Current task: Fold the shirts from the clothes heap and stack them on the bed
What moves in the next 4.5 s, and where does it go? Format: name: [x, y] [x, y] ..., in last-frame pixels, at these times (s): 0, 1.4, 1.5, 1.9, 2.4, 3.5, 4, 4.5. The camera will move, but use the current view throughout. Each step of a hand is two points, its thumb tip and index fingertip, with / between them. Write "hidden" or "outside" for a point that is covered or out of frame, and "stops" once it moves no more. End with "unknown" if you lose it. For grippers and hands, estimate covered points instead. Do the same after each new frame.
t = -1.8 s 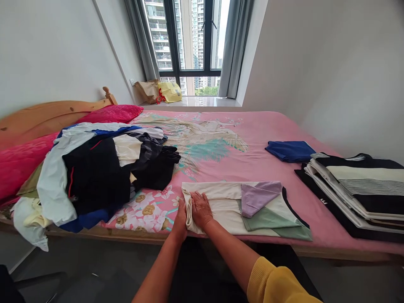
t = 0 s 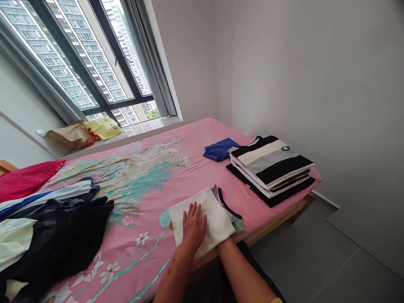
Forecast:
left hand: [206, 216]/[202, 205] [220, 221]/[214, 205] [222, 222]/[215, 206] [201, 220]/[198, 207] [192, 223]/[190, 208] [191, 272]/[185, 240] [193, 270]/[184, 241] [194, 271]/[185, 242]
right hand: [211, 203]/[200, 204] [238, 194]/[220, 193] [248, 189]/[233, 186] [213, 215]/[209, 205] [197, 216]/[195, 204] [235, 228]/[241, 233] [229, 228]/[242, 244] [243, 233]/[243, 235]

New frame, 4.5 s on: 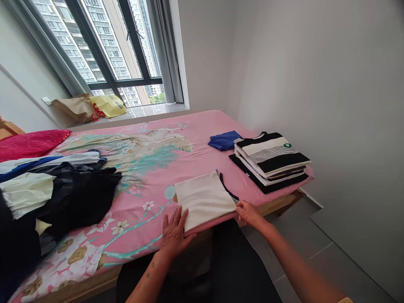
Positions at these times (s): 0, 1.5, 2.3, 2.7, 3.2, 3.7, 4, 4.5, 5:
cream T-shirt with lilac and green sleeves: [205, 200] [203, 199] [203, 199] [203, 199] [202, 200] [201, 202] [191, 195] [166, 161] [178, 199]
left hand: [192, 232]/[187, 210] [189, 218]/[190, 206] [178, 226]/[176, 210] [184, 208]/[183, 195] [190, 216]/[192, 217] [190, 219]/[188, 215] [170, 199]/[169, 199] [148, 177]/[151, 175] [157, 228]/[164, 224]
right hand: [238, 208]/[237, 210] [222, 204]/[216, 197] [204, 197]/[201, 189] [204, 197]/[203, 187] [201, 193]/[198, 184] [188, 188]/[183, 187] [186, 173]/[182, 173] [187, 160]/[186, 160] [206, 201]/[198, 201]

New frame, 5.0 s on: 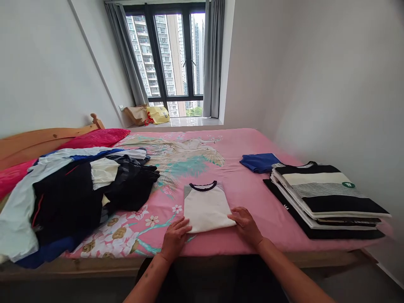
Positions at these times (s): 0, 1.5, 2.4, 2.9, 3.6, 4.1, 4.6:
cream T-shirt with lilac and green sleeves: [208, 208] [208, 218] [208, 218] [208, 218] [208, 217] [210, 233] [214, 271]
left hand: [185, 230]/[192, 228] [188, 249]/[186, 228] [201, 239]/[207, 226] [188, 196]/[186, 191] [190, 189]/[186, 191] [175, 262]/[175, 263] outside
right hand: [237, 220]/[228, 217] [240, 230]/[242, 224] [221, 238]/[213, 224] [227, 193]/[226, 187] [224, 186]/[227, 188] [252, 251]/[254, 251] outside

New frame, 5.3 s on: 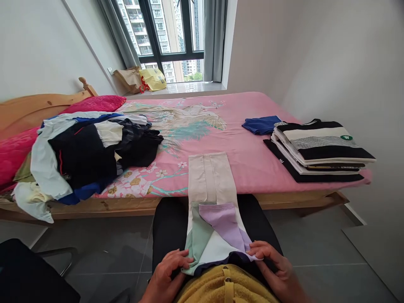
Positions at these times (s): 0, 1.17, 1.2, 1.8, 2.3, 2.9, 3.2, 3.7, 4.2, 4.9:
cream T-shirt with lilac and green sleeves: [215, 212] [210, 175] [210, 175] [210, 175] [210, 178] [210, 177] [210, 176] [209, 172] stops
left hand: [186, 270]/[189, 270] [187, 155]/[185, 151] [188, 158]/[187, 153] [198, 165]/[199, 158] [190, 158]/[191, 156] [191, 158]/[190, 155] [190, 156]/[189, 157] [191, 153]/[192, 150] [211, 179]/[212, 167] [190, 193]/[199, 181]
right hand: [259, 261]/[258, 261] [228, 150]/[231, 148] [229, 151]/[231, 150] [221, 155]/[218, 151] [225, 156]/[225, 155] [224, 156]/[224, 157] [224, 155]/[224, 156] [222, 149]/[222, 145] [216, 169]/[215, 162] [229, 192]/[218, 181]

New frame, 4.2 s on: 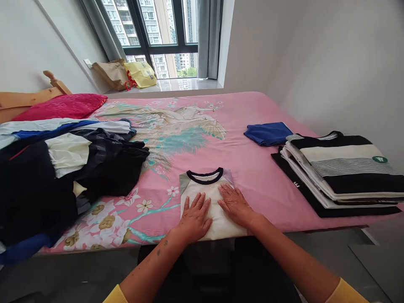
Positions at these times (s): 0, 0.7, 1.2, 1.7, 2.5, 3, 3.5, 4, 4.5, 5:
cream T-shirt with lilac and green sleeves: [210, 205] [210, 205] [205, 198] [162, 212] [194, 206] [195, 213] [196, 212] [197, 208] [195, 210] [242, 198]
left hand: [212, 220]/[213, 200] [185, 243]/[196, 227] [179, 222]/[182, 214] [185, 155]/[183, 159] [171, 230]/[167, 214] [152, 252]/[155, 235] [162, 209]/[166, 213] [171, 183]/[171, 182] [187, 164]/[187, 160] [266, 157]/[262, 153]
right hand: [218, 202]/[216, 189] [238, 241]/[222, 224] [227, 223]/[220, 215] [202, 207]/[196, 208] [207, 209]/[204, 196] [172, 247]/[167, 240] [179, 228]/[175, 225] [180, 228]/[176, 226] [218, 207]/[213, 204] [297, 210]/[293, 210]

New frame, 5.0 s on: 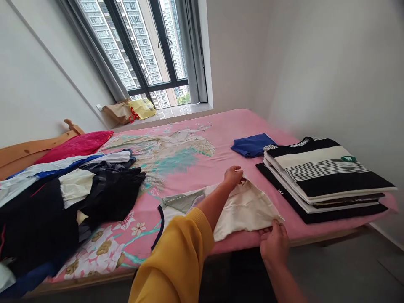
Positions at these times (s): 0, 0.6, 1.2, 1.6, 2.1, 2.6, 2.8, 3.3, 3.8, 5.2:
cream T-shirt with lilac and green sleeves: [222, 212] [214, 217] [204, 223] [204, 223] [204, 223] [204, 223] [209, 219] [217, 207] [230, 201] [234, 201]
left hand: [243, 171]/[241, 167] [196, 231]/[204, 226] [183, 251]/[179, 231] [165, 272]/[161, 251] [157, 259]/[155, 242] [179, 242]/[183, 230] [208, 235]/[213, 227] [237, 203]/[242, 199] [250, 178]/[257, 170] [265, 181]/[265, 182]
right hand: [273, 219]/[272, 220] [279, 226]/[280, 223] [190, 215]/[186, 213] [189, 222]/[191, 208] [191, 227]/[192, 211] [273, 223]/[279, 215] [284, 216]/[286, 209] [279, 204]/[278, 211] [279, 207]/[282, 214] [281, 205]/[282, 211]

